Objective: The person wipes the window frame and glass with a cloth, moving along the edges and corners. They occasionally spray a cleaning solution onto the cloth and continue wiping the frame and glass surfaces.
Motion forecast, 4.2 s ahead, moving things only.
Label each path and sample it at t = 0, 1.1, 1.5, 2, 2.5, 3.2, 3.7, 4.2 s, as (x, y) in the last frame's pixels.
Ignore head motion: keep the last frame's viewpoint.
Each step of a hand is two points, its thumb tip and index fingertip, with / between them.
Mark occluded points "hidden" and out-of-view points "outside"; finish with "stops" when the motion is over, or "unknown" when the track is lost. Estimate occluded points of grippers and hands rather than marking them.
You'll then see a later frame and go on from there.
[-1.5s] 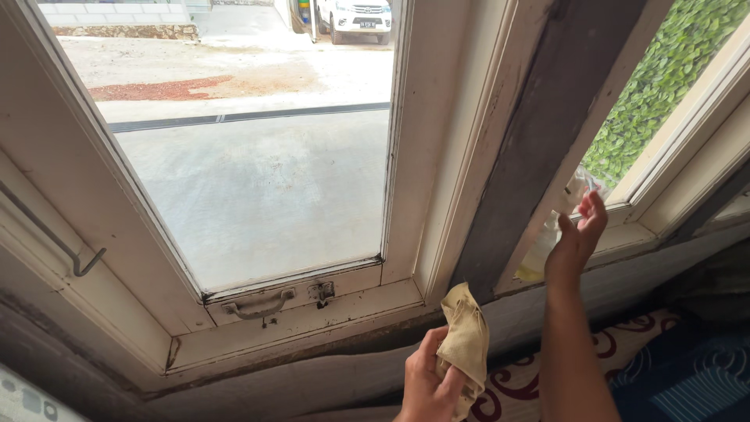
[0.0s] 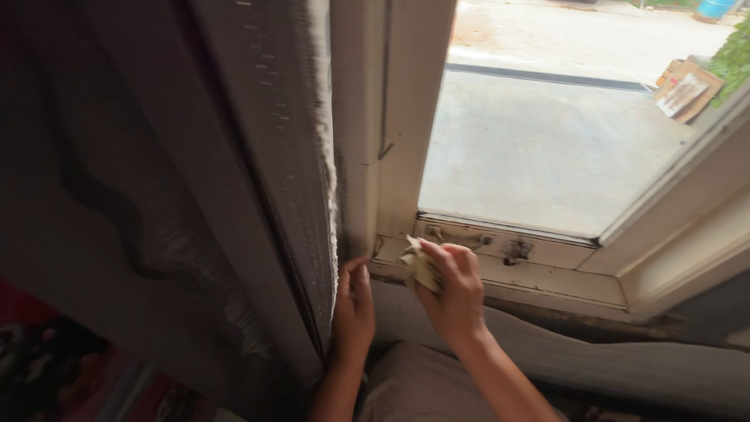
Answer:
yellow cleaning cloth: (421, 265) (388, 256) (395, 247) (397, 242) (403, 246) (459, 253) (406, 269) (387, 179)
left hand: (366, 272)/(371, 261) (370, 247)/(356, 236) (374, 246)/(355, 232) (380, 242)/(367, 234) (383, 242)/(370, 238) (376, 242)/(357, 238) (385, 244)/(376, 245) (381, 252)/(368, 254)
right hand: (422, 278)/(427, 241) (391, 254)/(382, 231) (402, 255)/(389, 248) (409, 249)/(390, 242) (413, 252)/(392, 243) (430, 254)/(423, 244) (408, 257)/(395, 238) (400, 187)/(401, 138)

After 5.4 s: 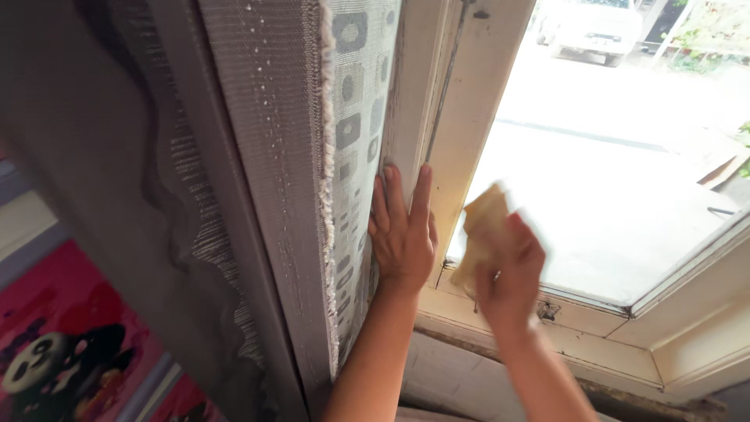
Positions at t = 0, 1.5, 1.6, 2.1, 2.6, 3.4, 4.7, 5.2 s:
yellow cleaning cloth: (483, 232) (471, 226) (492, 247) (504, 282) (521, 288) (728, 143) (518, 246) outside
left hand: (424, 207)/(424, 171) (413, 202)/(416, 170) (413, 203)/(417, 171) (413, 201)/(421, 169) (414, 201)/(418, 169) (413, 204)/(417, 171) (410, 211)/(416, 175) (408, 208)/(415, 176)
right hand: (484, 253)/(494, 220) (475, 263)/(467, 233) (501, 274)/(488, 253) (509, 299)/(508, 283) (536, 303)/(534, 293) (723, 185)/(711, 156) (518, 259)/(503, 242) (746, 158)/outside

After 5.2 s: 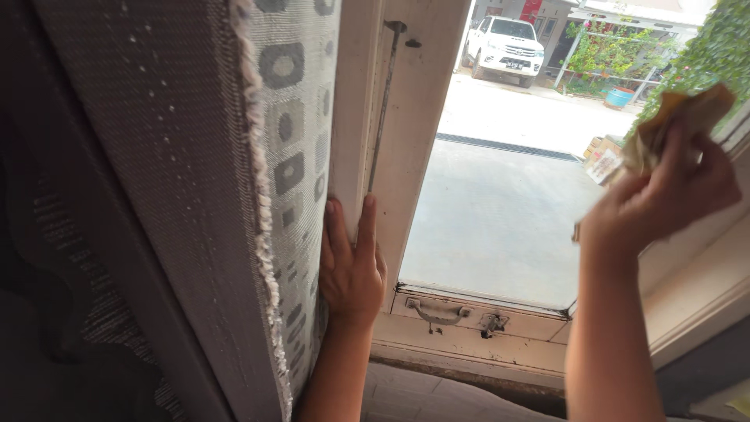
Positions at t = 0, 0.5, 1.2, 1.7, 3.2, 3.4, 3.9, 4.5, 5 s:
yellow cleaning cloth: (670, 127) (450, 221) (533, 251) (499, 309) (595, 320) (630, 277) (720, 210) (595, 339) (504, 348)
left hand: (367, 235)/(372, 202) (371, 238)/(375, 203) (375, 236)/(374, 204) (375, 236)/(376, 205) (371, 241)/(372, 204) (371, 241)/(372, 206) (371, 249)/(366, 212) (484, 334)/(486, 315) (481, 330)/(483, 313)
right hand: (652, 172)/(667, 130) (439, 230)/(430, 212) (512, 272)/(521, 259) (514, 318)/(503, 303) (581, 335)/(601, 311) (631, 298)/(655, 272) (698, 240)/(716, 213) (587, 357)/(594, 335) (524, 383)/(507, 353)

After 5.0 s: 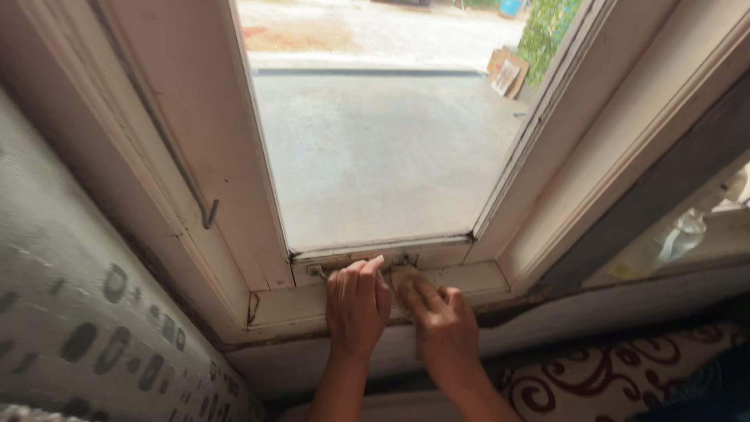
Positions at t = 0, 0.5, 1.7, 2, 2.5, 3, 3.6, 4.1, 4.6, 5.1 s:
yellow cleaning cloth: (410, 284) (469, 272) (487, 328) (547, 303) (528, 237) (551, 174) (518, 244) (518, 256) (525, 249) (609, 145)
left hand: (380, 276)/(378, 259) (383, 277)/(383, 263) (377, 283)/(377, 270) (379, 283)/(380, 270) (379, 283)/(380, 269) (381, 283)/(381, 269) (378, 280)/(380, 267) (378, 276)/(380, 261) (376, 263)/(376, 251) (392, 319)/(392, 304)
right hand: (433, 311)/(413, 288) (467, 288)/(464, 287) (488, 303)/(500, 277) (557, 294)/(578, 264) (517, 266)/(518, 241) (574, 202)/(580, 189) (514, 268)/(505, 252) (508, 280)/(494, 261) (518, 263)/(505, 253) (631, 168)/(609, 158)

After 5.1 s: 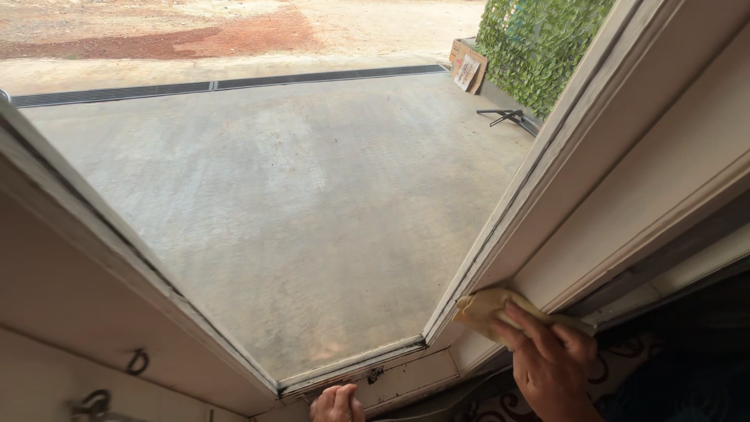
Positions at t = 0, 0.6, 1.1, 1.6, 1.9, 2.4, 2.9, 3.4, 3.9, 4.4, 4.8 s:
yellow cleaning cloth: (502, 311) (548, 291) (582, 267) outside hidden outside outside hidden hidden hidden hidden
left hand: (352, 398)/(352, 384) (456, 396)/(457, 384) (505, 406)/(508, 384) outside/(587, 398) outside outside unknown
right hand: (515, 335)/(500, 326) (538, 335)/(525, 294) (547, 327)/(573, 293) outside unknown

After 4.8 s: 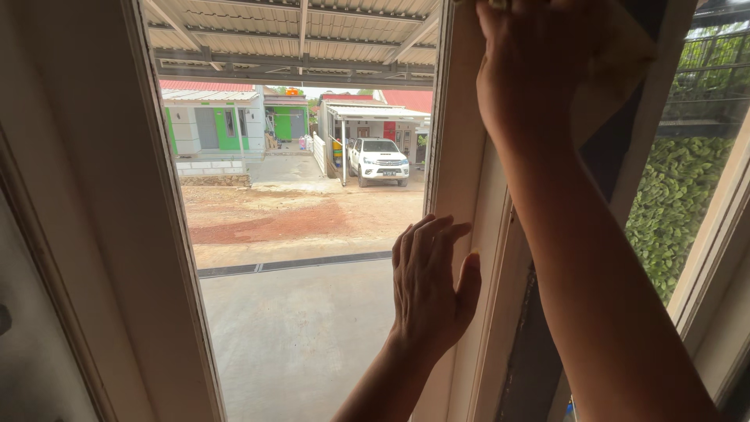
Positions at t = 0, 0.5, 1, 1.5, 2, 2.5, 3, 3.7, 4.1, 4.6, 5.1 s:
yellow cleaning cloth: (592, 53) (523, 242) (459, 152) (455, 90) (405, 209) (406, 172) (369, 252) (336, 243) (340, 199) (269, 353) (231, 404)
left hand: (473, 252)/(463, 223) (444, 278)/(439, 264) (421, 291)/(416, 279) (402, 298)/(398, 278) (375, 296)/(369, 276) (235, 341)/(224, 325) (213, 349)/(185, 319) (227, 357)/(185, 318) (224, 364)/(184, 319) outside/(170, 380) outside/(158, 399)
right hand: (503, 37)/(489, 10) (465, 229)/(454, 184) (422, 187)/(441, 149) (436, 112)/(437, 72) (382, 228)/(367, 202) (352, 184)/(342, 154) (337, 269)/(330, 243) (299, 258)/(297, 230) (268, 170)/(300, 140) (233, 367)/(231, 337) outside/(185, 381)

